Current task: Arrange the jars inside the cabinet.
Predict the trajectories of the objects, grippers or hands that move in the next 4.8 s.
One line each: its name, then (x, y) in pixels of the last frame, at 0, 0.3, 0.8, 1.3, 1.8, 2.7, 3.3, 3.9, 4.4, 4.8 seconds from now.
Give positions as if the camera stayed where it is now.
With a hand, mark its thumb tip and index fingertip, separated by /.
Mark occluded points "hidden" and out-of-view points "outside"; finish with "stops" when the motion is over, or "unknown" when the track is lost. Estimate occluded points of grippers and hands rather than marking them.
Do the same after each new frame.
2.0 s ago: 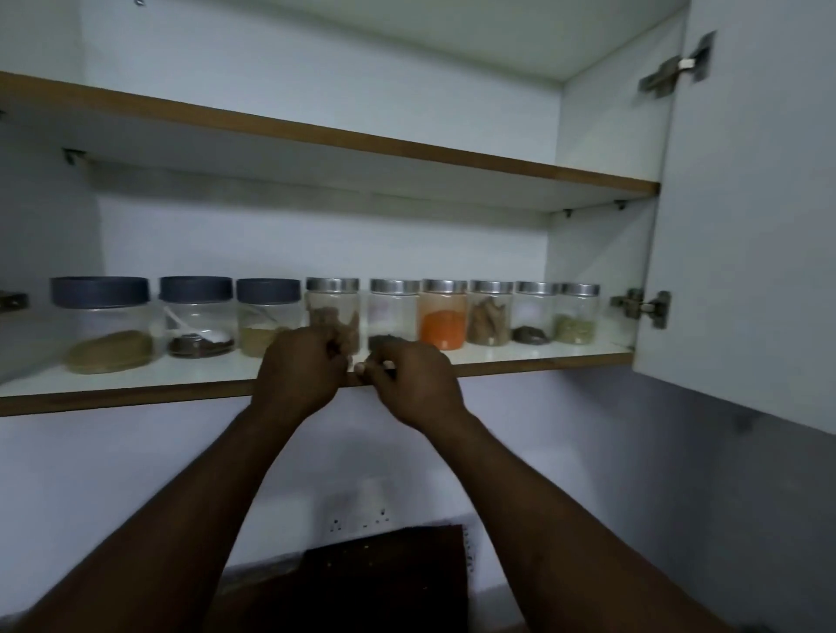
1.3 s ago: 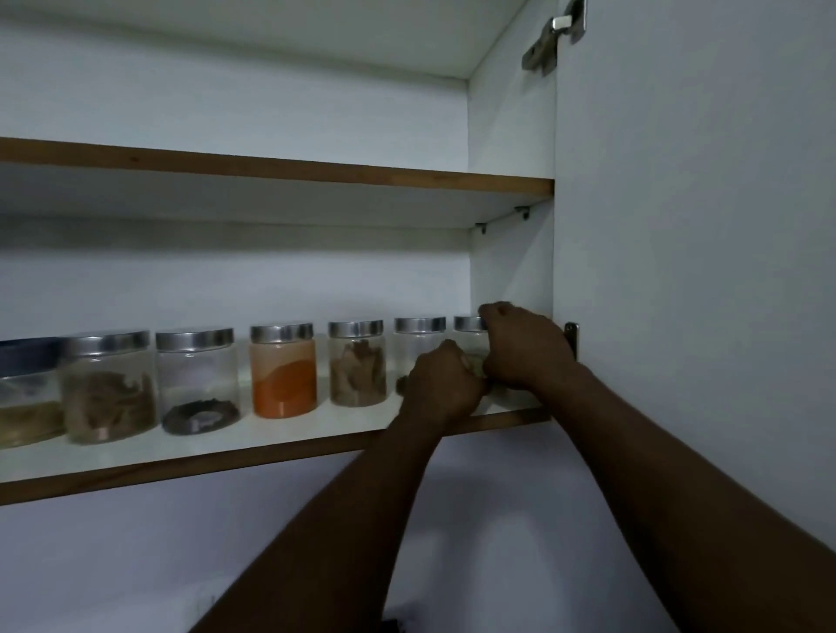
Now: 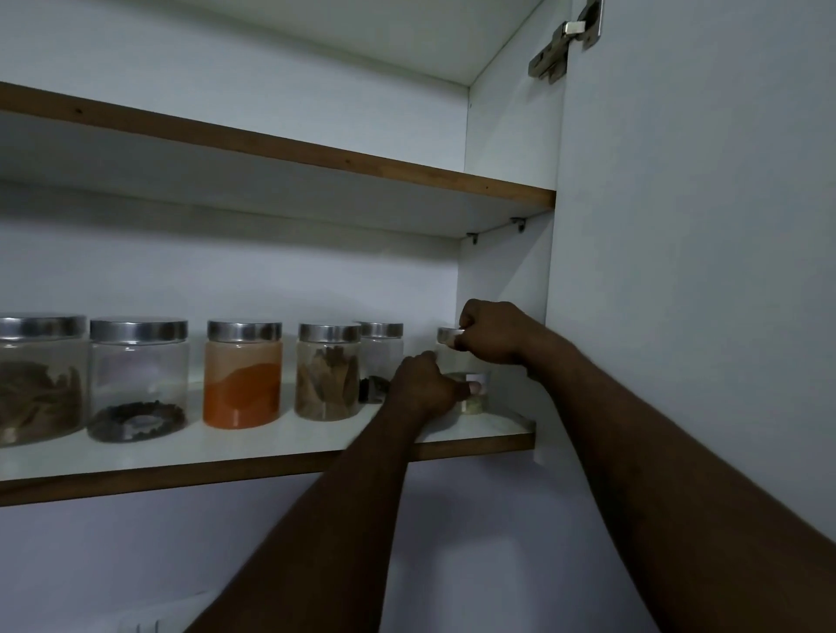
silver-lid jar of dark cloves: (380, 362) (380, 362) (380, 362) (380, 362) (380, 362) (380, 362) (380, 362) (380, 362) (396, 363) (408, 370)
left hand: (481, 383)/(448, 361) (482, 396)/(442, 358) (484, 399)/(439, 369) (494, 402)/(445, 379) (494, 403)/(448, 380) (461, 403)/(436, 384) (437, 408)/(409, 393) (390, 382)/(384, 381) (431, 397)/(375, 355) (431, 384)/(387, 362)
right hand: (452, 339)/(466, 327) (434, 342)/(471, 319) (451, 333)/(471, 333) (457, 334)/(470, 331) (454, 333)/(471, 332) (471, 340)/(469, 332) (455, 343)/(462, 321) (388, 334)/(388, 289) (379, 347)/(386, 321) (418, 339)/(412, 325)

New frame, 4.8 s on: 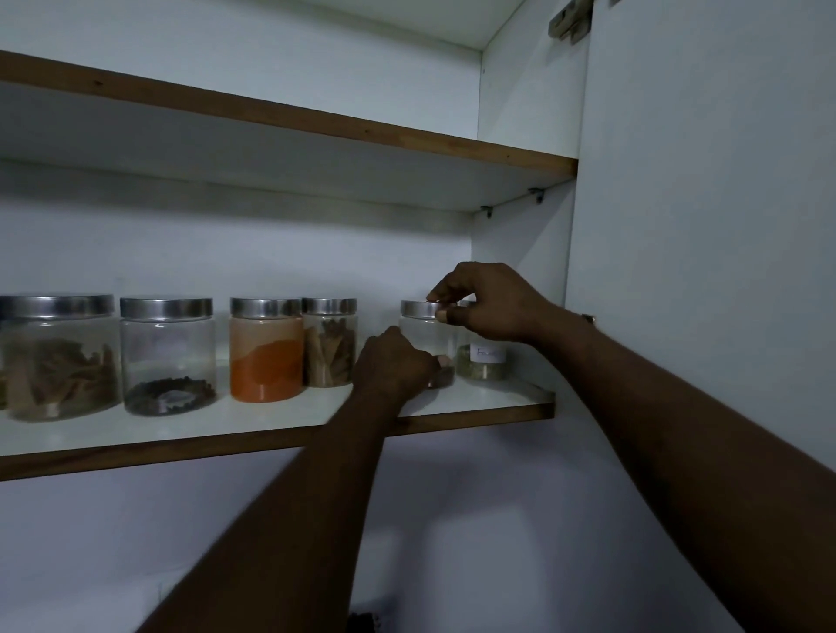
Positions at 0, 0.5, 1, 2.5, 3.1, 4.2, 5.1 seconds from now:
silver-lid jar of light brown bark sticks: (329, 342) (329, 342) (329, 342) (365, 342) (372, 342) (369, 342) (350, 350)
silver-lid jar of red chilli powder: (266, 350) (266, 350) (266, 350) (266, 350) (266, 350) (266, 350) (323, 347)
left hand: (451, 357)/(406, 337) (455, 365)/(412, 342) (440, 365)/(411, 345) (392, 362)/(330, 334) (374, 363)/(365, 357) (350, 390)/(333, 382) (329, 383)/(274, 347)
right hand: (439, 313)/(431, 299) (437, 326)/(439, 305) (429, 326)/(431, 304) (361, 306)/(357, 298) (370, 313)/(364, 291) (352, 305)/(367, 288) (314, 316)/(320, 293)

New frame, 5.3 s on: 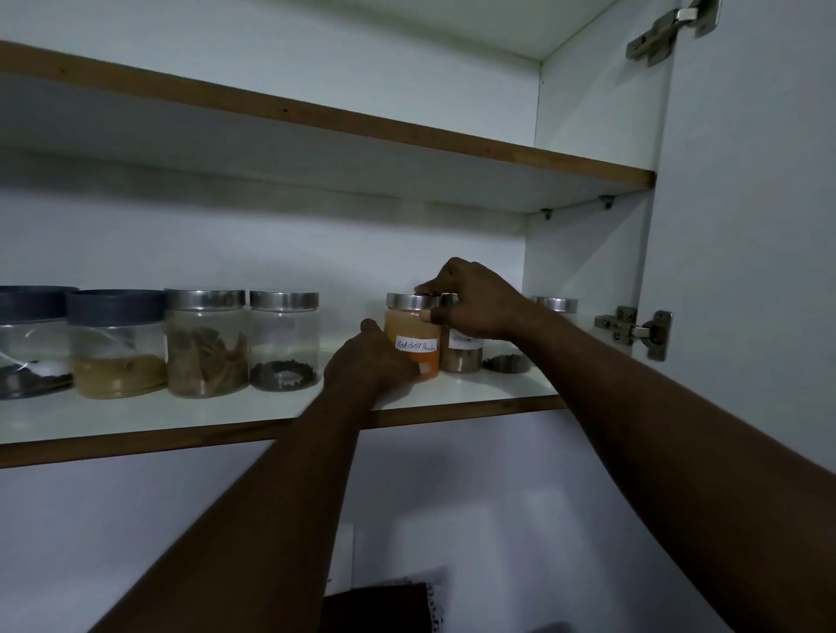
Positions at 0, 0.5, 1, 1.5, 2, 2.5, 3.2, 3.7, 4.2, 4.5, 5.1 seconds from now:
silver-lid jar of black pepper: (283, 341) (283, 341) (283, 341) (294, 339) (339, 341) (341, 339) (344, 336) (345, 336) (344, 336) (342, 344) (342, 344)
silver-lid jar of cinnamon pieces: (206, 342) (206, 342) (206, 342) (206, 342) (206, 342) (206, 342) (206, 342) (206, 342) (206, 342) (210, 336) (256, 339)
left hand: (428, 370)/(380, 338) (426, 368)/(375, 340) (406, 392)/(362, 370) (304, 384)/(255, 356) (365, 374)/(314, 346) (366, 366)/(314, 336) (359, 365)/(315, 336) (354, 369)/(317, 335) (360, 370)/(314, 352) (220, 371)/(198, 379) (291, 370)/(242, 343)
right hand: (424, 309)/(419, 286) (425, 311)/(416, 288) (406, 301)/(407, 255) (279, 333)/(282, 284) (352, 304)/(340, 290) (335, 307)/(326, 288) (341, 313)/(331, 282) (342, 312)/(332, 280) (330, 312)/(331, 280) (228, 295)/(232, 245) (234, 307)/(242, 285)

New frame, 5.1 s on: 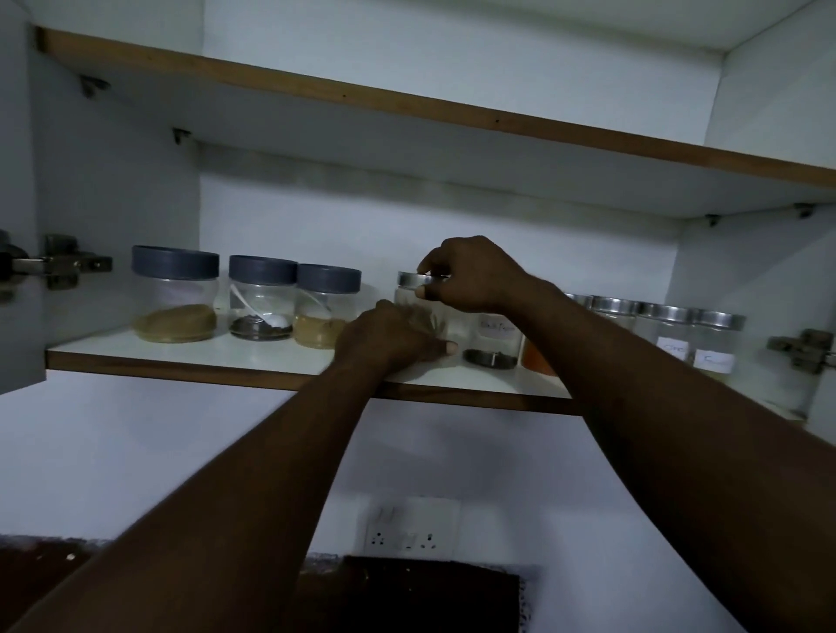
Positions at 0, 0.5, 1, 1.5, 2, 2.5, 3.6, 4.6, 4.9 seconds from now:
grey-lid jar of garam masala: (325, 307) (325, 307) (325, 307) (325, 307) (325, 307) (325, 307) (370, 312) stops
left hand: (457, 347)/(409, 319) (430, 335)/(418, 316) (428, 328)/(411, 297) (440, 333)/(406, 299) (433, 336)/(408, 298) (439, 348)/(413, 298) (401, 340)/(341, 302) (386, 332)/(344, 295) (378, 331)/(359, 303)
right hand: (418, 288)/(420, 269) (439, 288)/(430, 272) (426, 287)/(416, 269) (410, 286)/(418, 268) (428, 290)/(427, 272) (428, 290)/(432, 272) (360, 252)/(359, 274) (334, 278)/(348, 275) (364, 279)/(356, 272)

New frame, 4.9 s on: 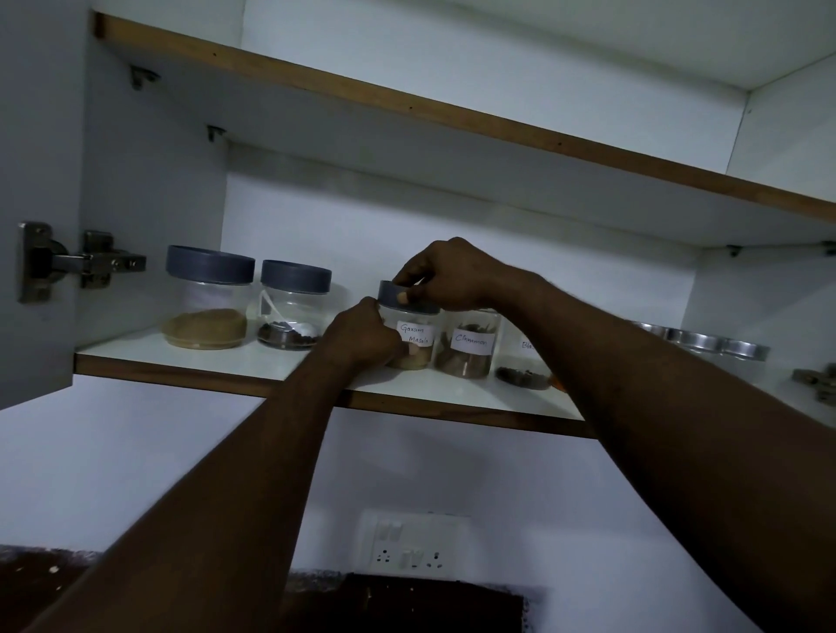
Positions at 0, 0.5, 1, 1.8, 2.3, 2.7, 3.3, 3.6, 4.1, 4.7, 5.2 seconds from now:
grey-lid jar of black pepper with white spoon: (293, 304) (293, 304) (295, 306) (339, 319) (327, 318) (332, 315) (339, 314) (342, 314) (347, 315) stops
left hand: (412, 346)/(391, 316) (413, 351)/(388, 318) (293, 335)/(270, 323) (354, 344)/(321, 338) (342, 339)/(297, 295) (346, 339)/(303, 293) (354, 344)/(310, 324) (356, 344)/(315, 319) (356, 352)/(317, 322) stops
right hand: (404, 293)/(394, 285) (393, 297)/(395, 288) (307, 277)/(303, 232) (301, 282)/(291, 284) (284, 265)/(325, 268) (309, 278)/(305, 270) (332, 278)/(331, 275) (340, 276)/(332, 272) (347, 279)/(339, 275) stops

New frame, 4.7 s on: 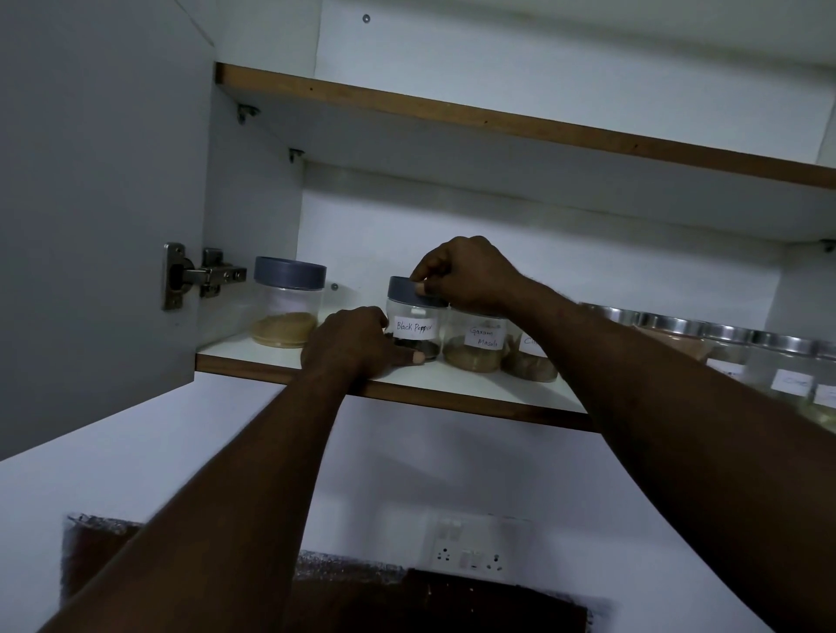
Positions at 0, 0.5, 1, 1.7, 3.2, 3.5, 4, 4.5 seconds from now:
grey-lid jar of coriander powder: (286, 301) (286, 301) (286, 301) (285, 301) (343, 308) (343, 308) (336, 300) (335, 300)
left hand: (424, 356)/(382, 324) (426, 356)/(381, 325) (425, 355)/(380, 328) (308, 337)/(257, 292) (366, 337)/(324, 302) (364, 338)/(321, 314) (342, 339)/(305, 321) (335, 342)/(304, 318)
right hand: (422, 287)/(413, 278) (422, 286)/(414, 277) (426, 286)/(417, 278) (337, 286)/(325, 232) (334, 277)/(336, 269) (345, 290)/(342, 271) (338, 288)/(334, 265) (338, 286)/(334, 266)

